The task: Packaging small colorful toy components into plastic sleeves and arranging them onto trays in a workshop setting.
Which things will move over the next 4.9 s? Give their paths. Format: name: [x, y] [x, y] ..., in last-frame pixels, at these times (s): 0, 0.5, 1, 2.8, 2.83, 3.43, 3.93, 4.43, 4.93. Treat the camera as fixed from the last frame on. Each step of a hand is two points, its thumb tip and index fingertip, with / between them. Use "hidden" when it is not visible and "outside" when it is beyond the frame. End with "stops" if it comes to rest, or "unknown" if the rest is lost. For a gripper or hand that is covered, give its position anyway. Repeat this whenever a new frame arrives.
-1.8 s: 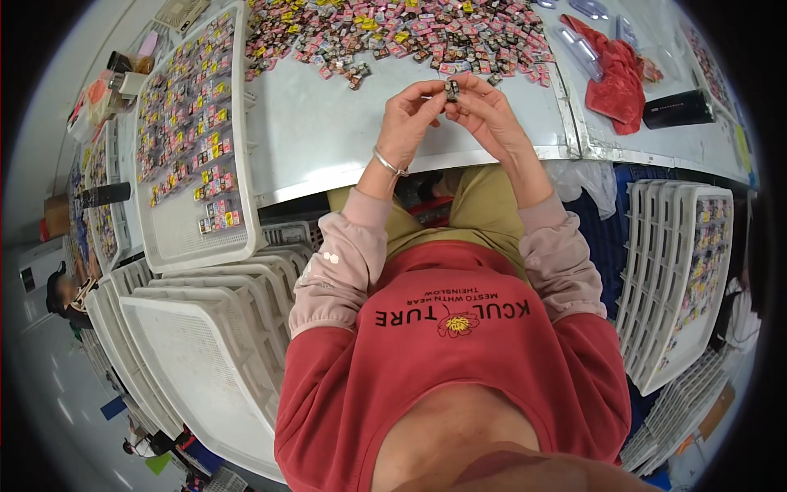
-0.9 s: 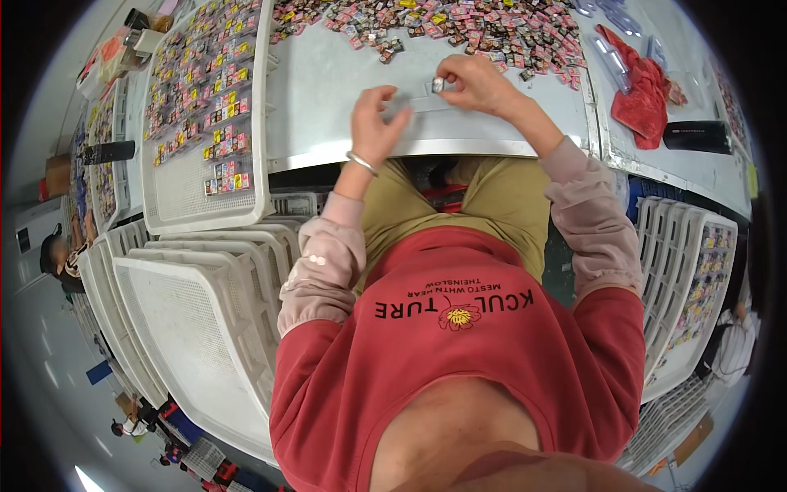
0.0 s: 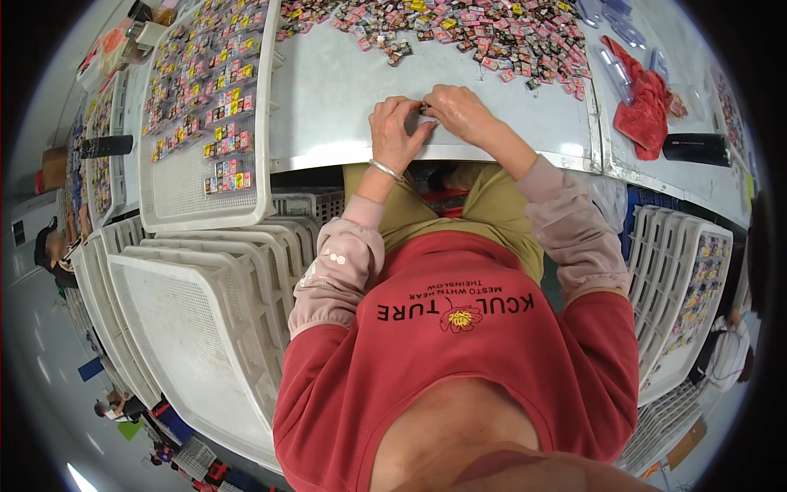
clear plastic blister sleeve: [438, 122] [433, 123] [442, 105] stops
pink toy piece: hidden hidden hidden hidden hidden [436, 86] [417, 114] hidden hidden
left hand: [428, 123]/[418, 106] [416, 123]/[414, 110] [421, 126]/[427, 112] [407, 128]/[413, 109] [408, 129]/[414, 110] [415, 137]/[419, 112] [413, 134]/[417, 113] [411, 128]/[422, 107] [407, 130]/[417, 106]
right hand: [430, 110]/[431, 105] [437, 111]/[426, 106] [436, 66]/[434, 61] [436, 79]/[431, 73] [439, 65]/[435, 58] [435, 83]/[440, 77] [423, 110]/[429, 113] [430, 12]/[428, 0] [464, 20]/[460, 10]

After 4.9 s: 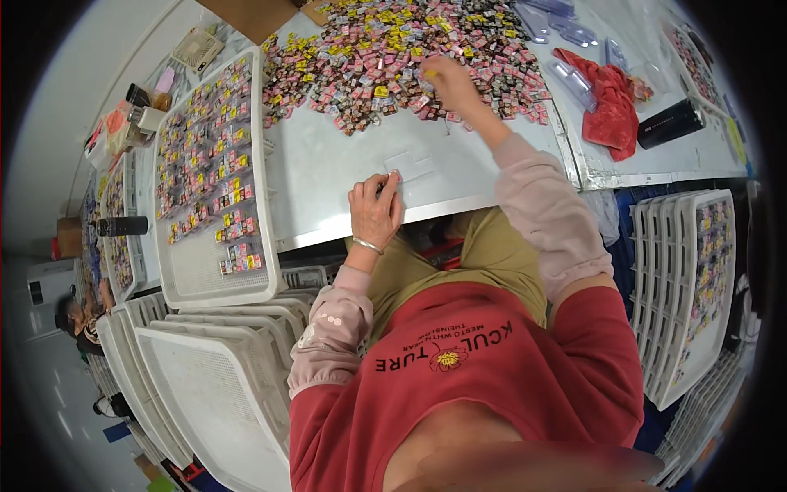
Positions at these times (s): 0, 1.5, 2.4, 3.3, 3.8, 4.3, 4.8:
pale blue toy piece: hidden [410, 159] hidden [404, 177] stops
yellow toy piece: [430, 75] [432, 152] [429, 159] [412, 176] stops
pink toy piece: hidden hidden hidden hidden [411, 111] [417, 140] [423, 171]
left hand: [392, 196]/[396, 173] [384, 185]/[380, 169] [405, 177]/[404, 171] [407, 195]/[400, 175] [402, 190]/[397, 169] [412, 191]/[410, 172] [379, 189]/[365, 171]
right hand: [423, 78]/[417, 69] [416, 158]/[414, 158] [429, 163]/[420, 154] [413, 165]/[412, 163] [422, 124]/[416, 111] [430, 172]/[425, 164] [473, 89]/[469, 77]

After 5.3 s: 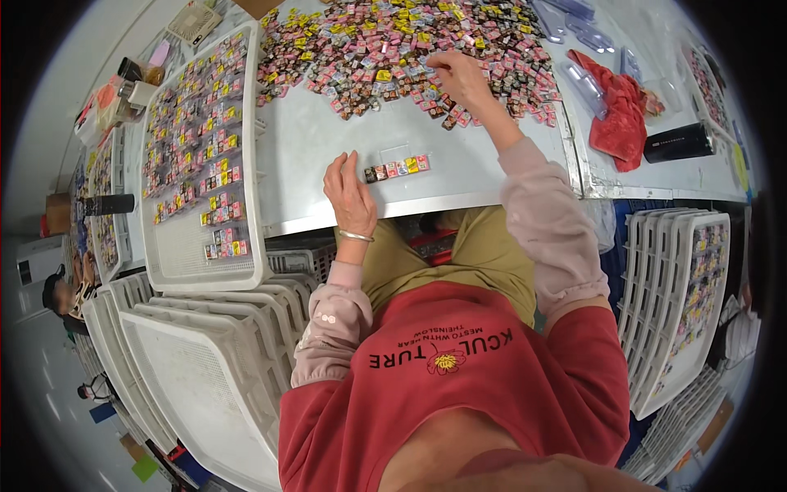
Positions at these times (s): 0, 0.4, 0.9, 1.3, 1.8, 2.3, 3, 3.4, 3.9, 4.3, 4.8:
dark brown toy piece: hidden hidden hidden [450, 123] [454, 141] [456, 144] [439, 145] [431, 155] [441, 156] [448, 157] [448, 157]
left hand: [354, 180]/[353, 152] [351, 184]/[351, 154] [336, 174]/[335, 159] [374, 176]/[369, 161] [370, 165]/[373, 143] [363, 179]/[364, 165] [396, 184]/[400, 163] [422, 189]/[421, 161] [423, 189]/[423, 159] [429, 166]/[430, 147] [434, 110]/[424, 106]
right hand: [440, 67]/[431, 60] [426, 79]/[420, 74] [426, 74]/[425, 65] [458, 120]/[458, 113] [457, 140]/[452, 133] [464, 143]/[459, 127] [443, 142]/[444, 137] [431, 153]/[432, 149] [446, 170]/[431, 164] [457, 107]/[452, 98] [464, 108]/[460, 95]

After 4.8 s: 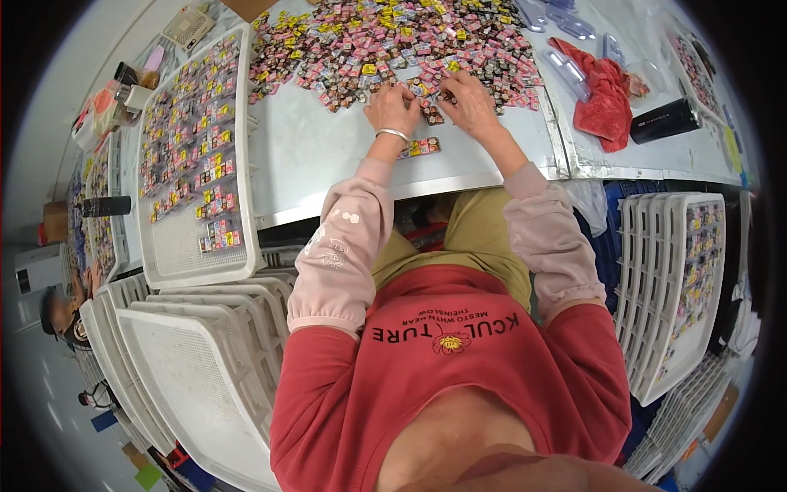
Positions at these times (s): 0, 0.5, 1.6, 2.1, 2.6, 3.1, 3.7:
pink toy piece: hidden [412, 102] hidden [392, 140] [392, 140] hidden hidden
pale blue toy piece: hidden [413, 90] [399, 135] [404, 137] [404, 137] hidden hidden
dark patterned toy piece: hidden hidden hidden hidden [384, 69] [409, 131] [412, 134]
left hand: [418, 103]/[408, 100] [425, 110]/[411, 102] [393, 134]/[391, 134] [354, 138]/[355, 133] [357, 139]/[358, 132] [404, 154]/[406, 140] [404, 160]/[403, 144]
right hand: [447, 99]/[442, 86] [422, 95]/[411, 86] [407, 130]/[407, 130] [389, 82]/[387, 74] [390, 77]/[387, 67] [415, 137]/[409, 124] [415, 135]/[411, 129]

